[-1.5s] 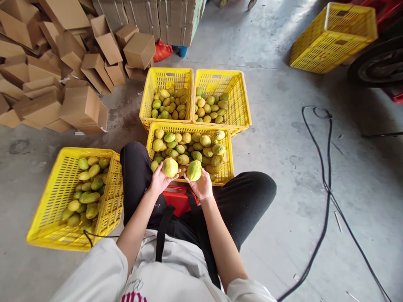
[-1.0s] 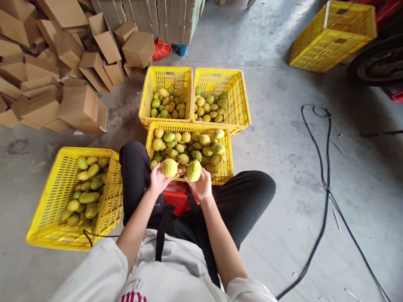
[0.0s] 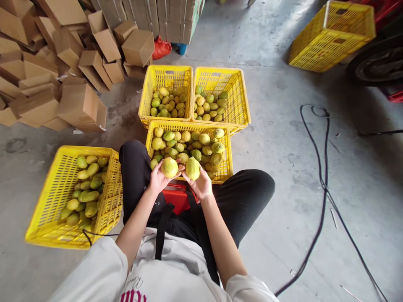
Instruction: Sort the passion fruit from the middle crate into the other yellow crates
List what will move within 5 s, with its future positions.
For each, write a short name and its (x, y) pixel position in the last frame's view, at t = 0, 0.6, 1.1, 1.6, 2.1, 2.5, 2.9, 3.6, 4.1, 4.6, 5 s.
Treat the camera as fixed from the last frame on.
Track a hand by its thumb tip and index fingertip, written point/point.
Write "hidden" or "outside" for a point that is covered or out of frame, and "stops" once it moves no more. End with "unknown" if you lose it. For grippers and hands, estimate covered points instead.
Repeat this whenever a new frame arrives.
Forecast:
left hand: (164, 161)/(172, 160) (166, 161)/(174, 160) (167, 161)/(170, 156) (165, 161)/(173, 155) (167, 161)/(175, 160) (166, 162)/(174, 161) (166, 163)/(172, 160) (170, 166)/(170, 160) (168, 162)/(172, 157) stops

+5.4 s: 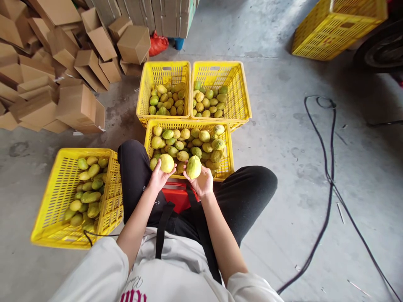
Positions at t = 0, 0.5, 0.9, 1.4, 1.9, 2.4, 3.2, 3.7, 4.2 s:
smooth yellow fruit: (166, 164) (170, 167) (169, 167) (170, 167) (171, 170) (172, 167) (174, 169) (172, 166) (174, 169)
left hand: (162, 158)/(167, 157) (164, 160)/(172, 159) (166, 160)/(168, 160) (164, 161)/(171, 159) (168, 162)/(171, 162) (166, 162)/(173, 160) (171, 164)/(177, 161) (167, 162)/(174, 158) (171, 165)/(175, 159)
right hand: (201, 165)/(194, 160) (200, 166)/(193, 162) (195, 168)/(193, 160) (199, 168)/(195, 160) (198, 164)/(191, 163) (196, 165)/(193, 161) (197, 167)/(192, 163) (201, 166)/(193, 160) (193, 169)/(188, 162)

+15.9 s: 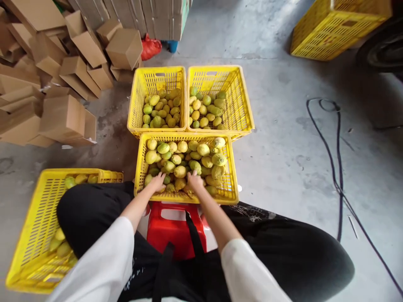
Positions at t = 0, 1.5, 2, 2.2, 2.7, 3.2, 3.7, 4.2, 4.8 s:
small bumpy green fruit: (166, 179) hidden (169, 158) (179, 153) (175, 152) (183, 155) (179, 150) (183, 154) (183, 153)
large green fruit: (195, 168) (193, 173) (210, 162) (208, 153) (207, 155) (212, 159) (205, 157) stops
right hand: (188, 178)/(191, 175) (189, 177)/(191, 169) (215, 151)/(201, 155) (217, 146)/(205, 144) (211, 143)/(205, 144) (215, 146)/(208, 148) (216, 149)/(204, 147) (212, 148)/(200, 147) (208, 148)/(199, 147)

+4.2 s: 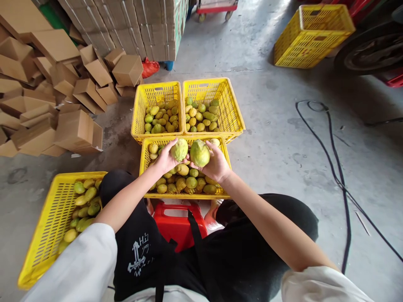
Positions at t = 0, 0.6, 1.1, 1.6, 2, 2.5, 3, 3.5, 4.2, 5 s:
small bumpy green fruit: (179, 150) (179, 149) (179, 144) (179, 147) (183, 147) (173, 145) (176, 154) (174, 157) (177, 169) (172, 169)
large green fruit: (200, 154) (200, 154) (202, 148) (202, 150) (203, 148) (197, 148) (201, 164) (203, 161) (206, 171) (201, 174)
left hand: (177, 139)/(186, 143) (178, 139)/(184, 139) (177, 136)/(183, 136) (176, 137)/(183, 139) (178, 137)/(183, 137) (167, 135)/(179, 136) (172, 142)/(183, 141) (170, 144)/(177, 146) (177, 159)/(182, 160) (170, 159)/(177, 159)
right hand: (203, 143)/(193, 144) (200, 143)/(192, 143) (208, 138)/(199, 139) (208, 139)/(198, 141) (204, 141)/(199, 140) (205, 139)/(193, 139) (207, 152)/(196, 151) (207, 147)/(196, 151) (209, 161)/(201, 162) (207, 166)/(199, 164)

